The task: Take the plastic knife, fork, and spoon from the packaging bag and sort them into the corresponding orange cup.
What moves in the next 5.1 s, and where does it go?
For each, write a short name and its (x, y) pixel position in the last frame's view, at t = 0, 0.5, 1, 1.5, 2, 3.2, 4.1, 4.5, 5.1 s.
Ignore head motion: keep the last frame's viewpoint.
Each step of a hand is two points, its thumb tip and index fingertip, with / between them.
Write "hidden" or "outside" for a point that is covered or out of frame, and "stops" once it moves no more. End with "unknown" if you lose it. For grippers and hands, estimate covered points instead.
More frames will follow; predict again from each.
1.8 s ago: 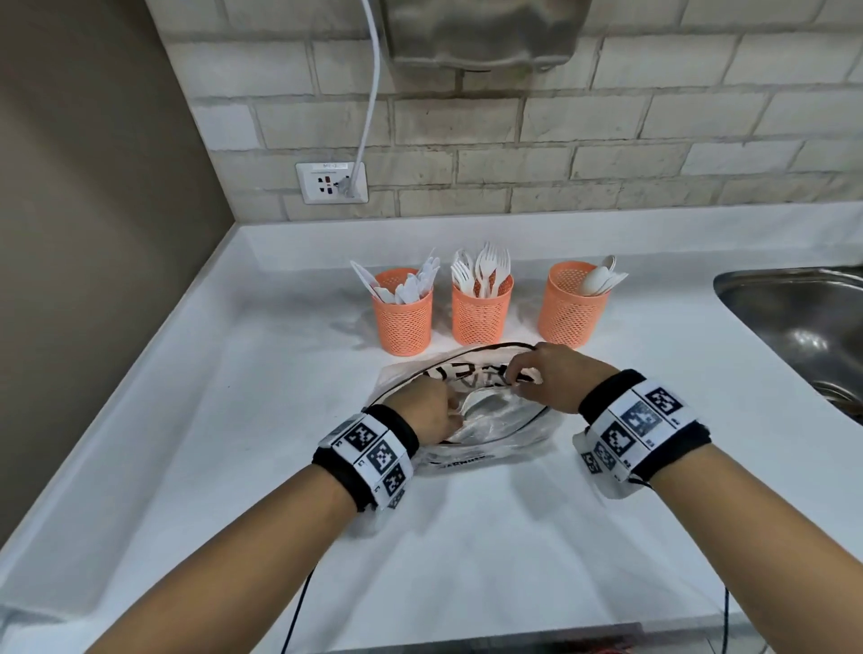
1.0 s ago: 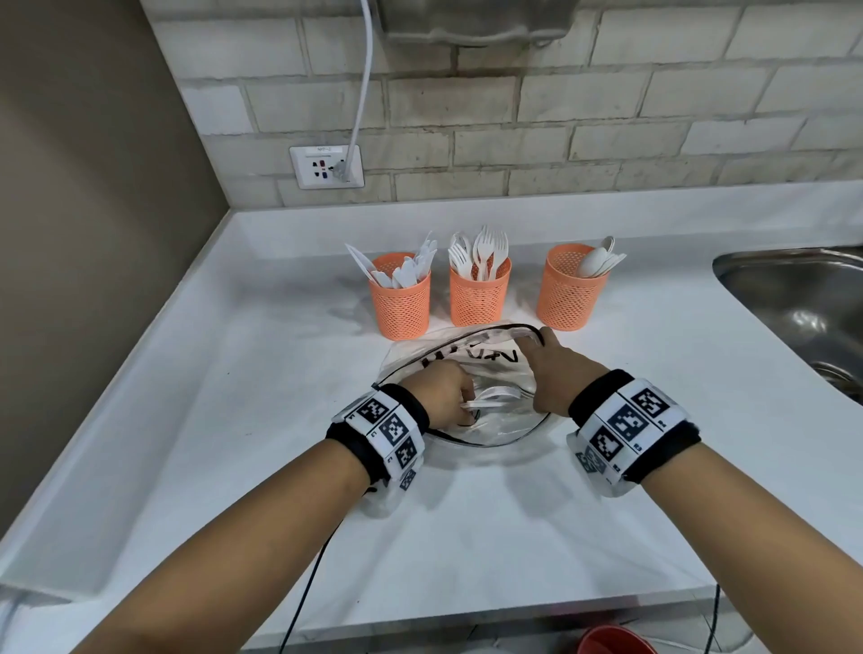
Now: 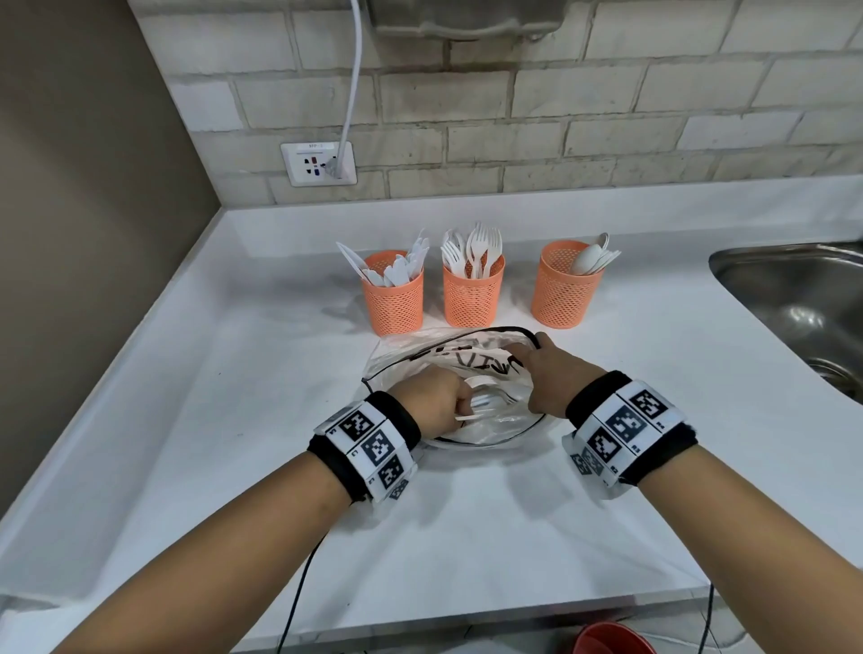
clear plastic zip bag with black rim: (467, 388) (462, 384) (458, 387) (459, 390) (461, 391) (458, 380) (439, 383) (435, 383) (432, 377)
bunch of white plastic knives: hidden hidden hidden hidden (469, 390) (455, 380) (433, 375) (421, 368) (434, 356)
left hand: (455, 414)/(466, 413) (457, 397)/(470, 383) (461, 394)/(468, 387) (451, 387)/(470, 378) (455, 392)/(436, 394) (444, 393)/(434, 373) (428, 383)/(402, 366) (404, 383)/(398, 370) (418, 364)/(426, 376)
right hand: (538, 401)/(504, 345) (536, 395)/(501, 396) (532, 400)/(496, 396) (537, 408)/(516, 384) (527, 399)/(507, 397) (528, 377)/(507, 343) (510, 377)/(486, 353) (503, 379)/(479, 351) (503, 363)/(482, 329)

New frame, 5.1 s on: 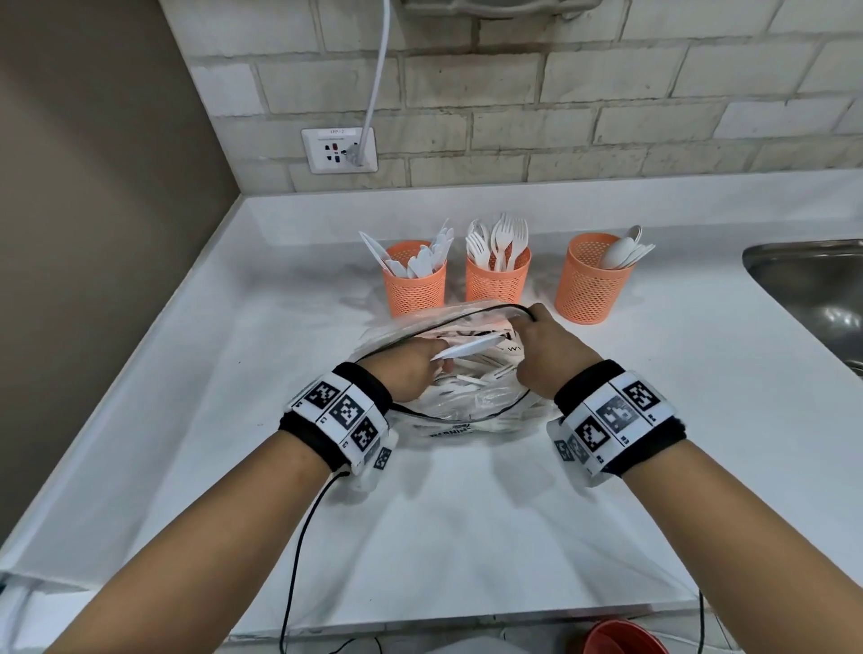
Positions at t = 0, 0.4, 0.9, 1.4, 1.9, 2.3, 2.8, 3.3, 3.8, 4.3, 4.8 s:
clear plastic zip bag with black rim: (456, 372) (467, 377) (465, 377) (459, 376) (462, 374) (457, 379) (453, 378) (456, 379) (471, 391) (458, 393) (465, 391)
bunch of white plastic knives: (458, 351) (470, 318) (426, 275) (388, 261) (354, 181) (389, 224) (415, 248) hidden hidden hidden hidden
left hand: (442, 358)/(450, 370) (458, 328)/(475, 345) (420, 253)/(441, 254) (386, 241)/(389, 228) (344, 170)/(346, 158) (384, 221)/(376, 212) (409, 220)/(403, 220) (425, 207)/(428, 210) (458, 396)/(443, 385) (484, 401)/(482, 393) (452, 378)/(449, 381)
right hand: (529, 359)/(508, 323) (535, 356)/(505, 313) (537, 358)/(502, 316) (538, 354)/(503, 317) (534, 353)/(498, 318) (532, 353)/(494, 320) (532, 354)/(494, 323) (536, 360)/(498, 329) (536, 389)/(521, 393) (524, 412)/(529, 417) (525, 421)/(533, 410)

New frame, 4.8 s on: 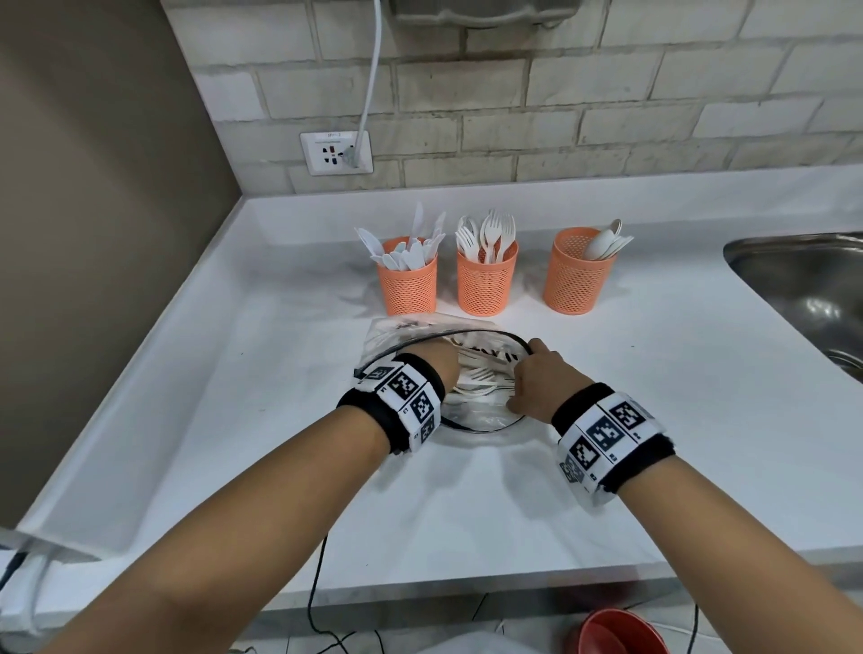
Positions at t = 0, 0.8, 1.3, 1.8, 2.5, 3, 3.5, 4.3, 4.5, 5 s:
clear plastic zip bag with black rim: (456, 375) (454, 376) (469, 385) (465, 389) (466, 389) (473, 375) (474, 377) (465, 380) stops
left hand: (443, 363)/(441, 367) (469, 412)/(494, 378) (446, 375)/(443, 362) (480, 389)/(478, 381) (464, 381)/(470, 370) (465, 385)/(463, 345) (482, 388)/(508, 365) (447, 398)/(451, 371) (460, 408)/(461, 383) (467, 404)/(455, 357)
right hand: (511, 401)/(520, 392) (509, 383)/(512, 344) (552, 390)/(534, 386) (539, 397)/(533, 400) (544, 399)/(539, 401) (554, 370)/(539, 346) (543, 368)/(537, 351) (531, 377)/(519, 345) (533, 378)/(521, 350) (531, 380)/(511, 352)

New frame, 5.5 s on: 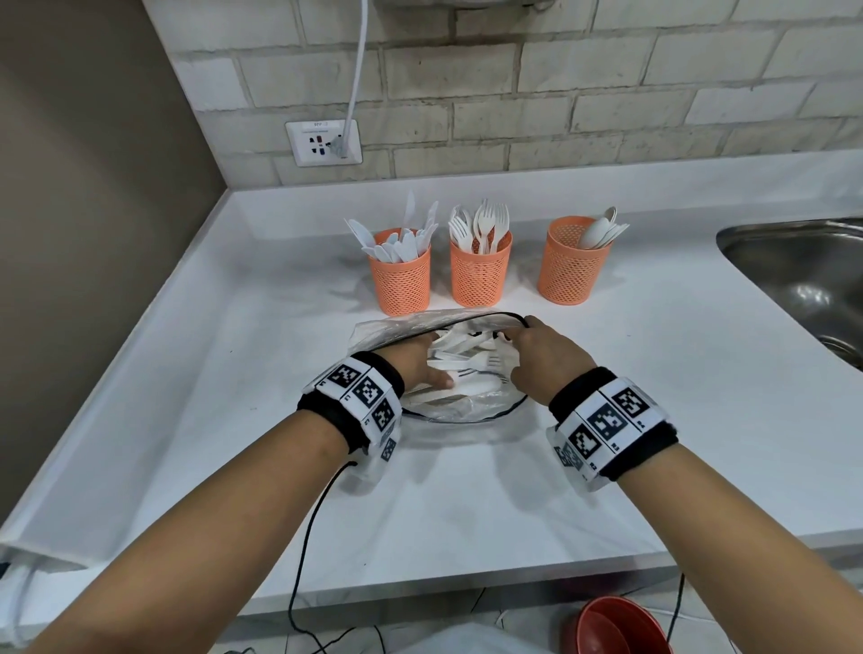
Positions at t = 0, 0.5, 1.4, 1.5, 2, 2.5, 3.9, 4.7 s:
bunch of white plastic forks: (465, 364) (449, 376) (457, 383) (458, 384) (459, 381) (439, 323) (411, 295) (410, 302)
left hand: (456, 382)/(437, 332) (430, 362)/(434, 350) (441, 355)/(441, 344) (434, 358)/(437, 340) (449, 387)/(453, 365) (451, 323)/(463, 334) (418, 272)/(441, 259) (427, 287)/(443, 265)
right hand: (522, 367)/(502, 336) (521, 365)/(500, 337) (523, 367)/(507, 340) (522, 367)/(507, 339) (523, 364)/(510, 337) (518, 360)/(495, 323) (462, 309)/(469, 320) (438, 322)/(443, 321)

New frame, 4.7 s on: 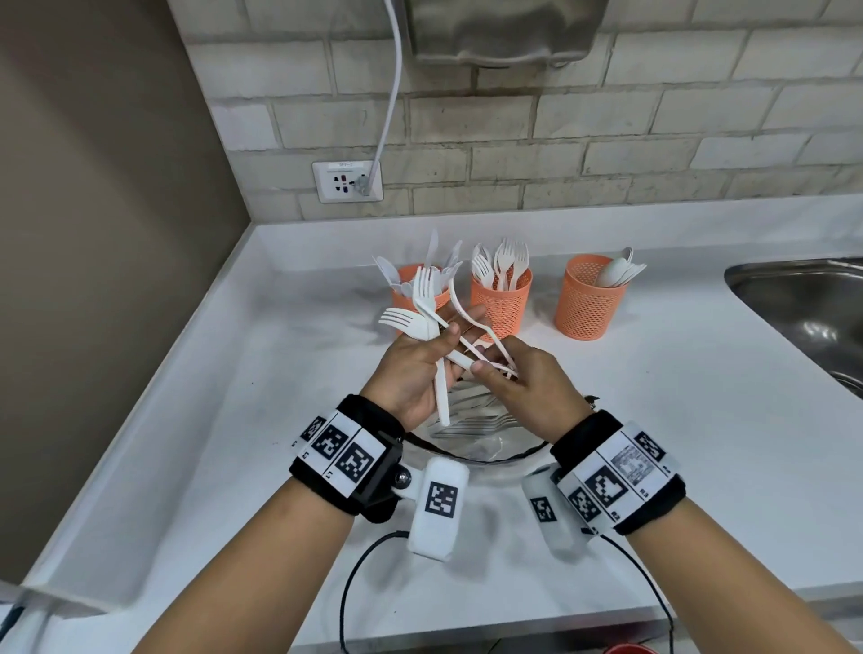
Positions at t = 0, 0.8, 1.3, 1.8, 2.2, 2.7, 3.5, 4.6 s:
bunch of white plastic forks: (444, 340) (445, 315) (452, 322) (483, 328) (493, 332) (459, 333) (463, 302) (463, 315)
left hand: (460, 326)/(478, 305) (446, 299)/(473, 292) (449, 286)/(466, 308) (481, 333)/(491, 332) (473, 322)/(498, 339) (479, 311)/(488, 318) (487, 295)/(487, 281) (460, 284)/(458, 265)
right hand: (471, 360)/(474, 359) (480, 341)/(485, 347) (525, 325)/(528, 338) (526, 304)/(501, 315) (528, 311)/(519, 326) (481, 351)/(470, 350) (483, 347)/(481, 338) (491, 353)/(502, 333)

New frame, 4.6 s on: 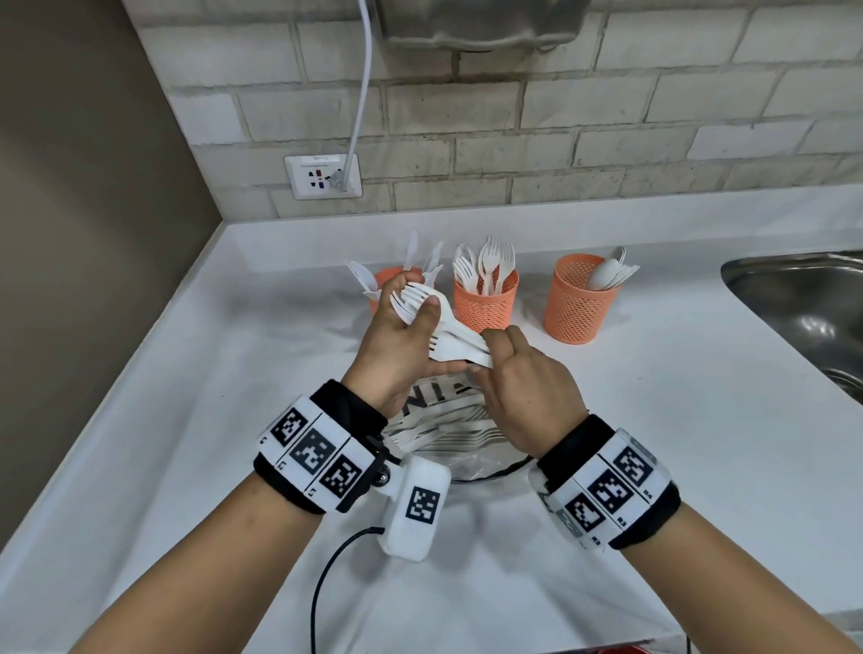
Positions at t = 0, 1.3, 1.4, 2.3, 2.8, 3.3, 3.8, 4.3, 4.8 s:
clear plastic zip bag with black rim: (456, 429) (458, 424) (459, 421) (477, 411) (458, 416) (464, 430) (462, 428) (453, 434) (452, 435)
bunch of white plastic forks: (441, 326) (482, 229) (486, 246) (491, 275) hidden hidden hidden hidden hidden
left hand: (434, 295)/(431, 275) (467, 199)/(476, 173) (478, 212)/(490, 192) (490, 396)/(488, 412) (435, 432)/(424, 366) (471, 476)/(470, 414) (445, 429)/(452, 420) (441, 438)/(448, 430) (428, 430)/(439, 418)
right hand: (470, 370)/(482, 345) (541, 390)/(496, 381) (544, 392)/(498, 376) (548, 391)/(495, 377) (502, 423)/(519, 416) (534, 442)/(491, 414) (532, 443)/(494, 407) (533, 447)/(489, 406) (532, 450)/(497, 420)

